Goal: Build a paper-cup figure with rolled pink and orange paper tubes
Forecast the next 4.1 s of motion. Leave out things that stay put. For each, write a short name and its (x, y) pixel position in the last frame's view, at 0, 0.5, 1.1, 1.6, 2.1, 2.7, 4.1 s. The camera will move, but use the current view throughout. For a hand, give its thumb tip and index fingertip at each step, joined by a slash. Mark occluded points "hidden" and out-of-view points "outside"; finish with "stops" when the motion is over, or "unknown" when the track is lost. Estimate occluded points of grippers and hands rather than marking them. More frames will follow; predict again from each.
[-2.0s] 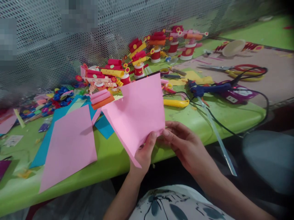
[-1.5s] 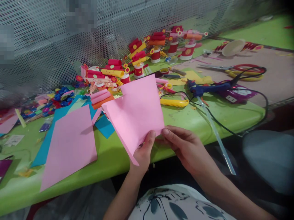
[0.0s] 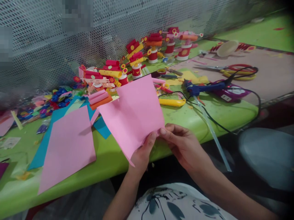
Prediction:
left hand: (154, 129)/(148, 125) (152, 128)/(146, 125) (153, 128)/(142, 120) (152, 129)/(142, 121) unknown
right hand: (160, 130)/(165, 134) (159, 137)/(159, 126) (163, 131)/(162, 132) (163, 128)/(165, 132) (162, 129)/(166, 132) (160, 132)/(167, 134) (160, 131)/(165, 132)

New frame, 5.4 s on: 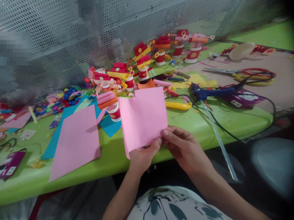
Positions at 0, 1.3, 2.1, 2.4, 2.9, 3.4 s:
notched pink paper sheet: (143, 120) (144, 121) (148, 118) (152, 117) (149, 116) (154, 117)

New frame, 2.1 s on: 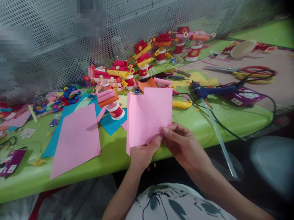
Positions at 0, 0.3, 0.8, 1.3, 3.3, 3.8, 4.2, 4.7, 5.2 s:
notched pink paper sheet: (148, 116) (153, 115) (149, 114) (154, 115) (162, 114) (158, 112) (160, 111) (159, 109) (159, 105)
right hand: (163, 128)/(170, 132) (165, 128)/(172, 132) (164, 129)/(167, 129) (163, 128)/(169, 134) (162, 127)/(167, 129) (160, 130)/(161, 129) (159, 127)/(162, 129) (158, 124)/(164, 130) (158, 119)/(161, 123)

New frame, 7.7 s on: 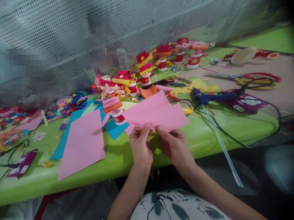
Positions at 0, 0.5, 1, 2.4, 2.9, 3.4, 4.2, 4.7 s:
left hand: (148, 124)/(145, 131) (149, 126)/(149, 128) (149, 126)/(148, 131) (152, 128)/(150, 131) (153, 128)/(150, 130) (153, 128)/(151, 131) (155, 128)/(154, 128) (154, 127)/(154, 128)

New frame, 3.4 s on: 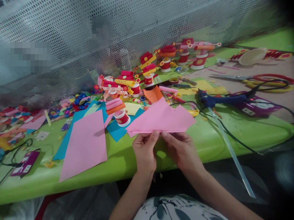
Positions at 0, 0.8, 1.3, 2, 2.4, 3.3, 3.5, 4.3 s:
left hand: (157, 131)/(155, 134) (159, 131)/(158, 131) (158, 130)/(158, 130) (158, 131)/(158, 130) (159, 131)/(158, 130) (155, 129)/(158, 130) (156, 129)/(160, 130) (158, 129)/(161, 130)

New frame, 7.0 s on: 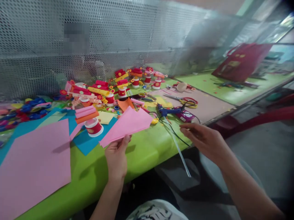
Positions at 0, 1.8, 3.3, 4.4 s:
notched pink paper sheet: (127, 125) (121, 126) (121, 127) (125, 126)
blue hot glue gun: (167, 112) (124, 130) (129, 127) (141, 121)
right hand: (180, 131)/(177, 129) (135, 134)/(153, 128) (139, 133)/(159, 126) (148, 128)/(163, 122)

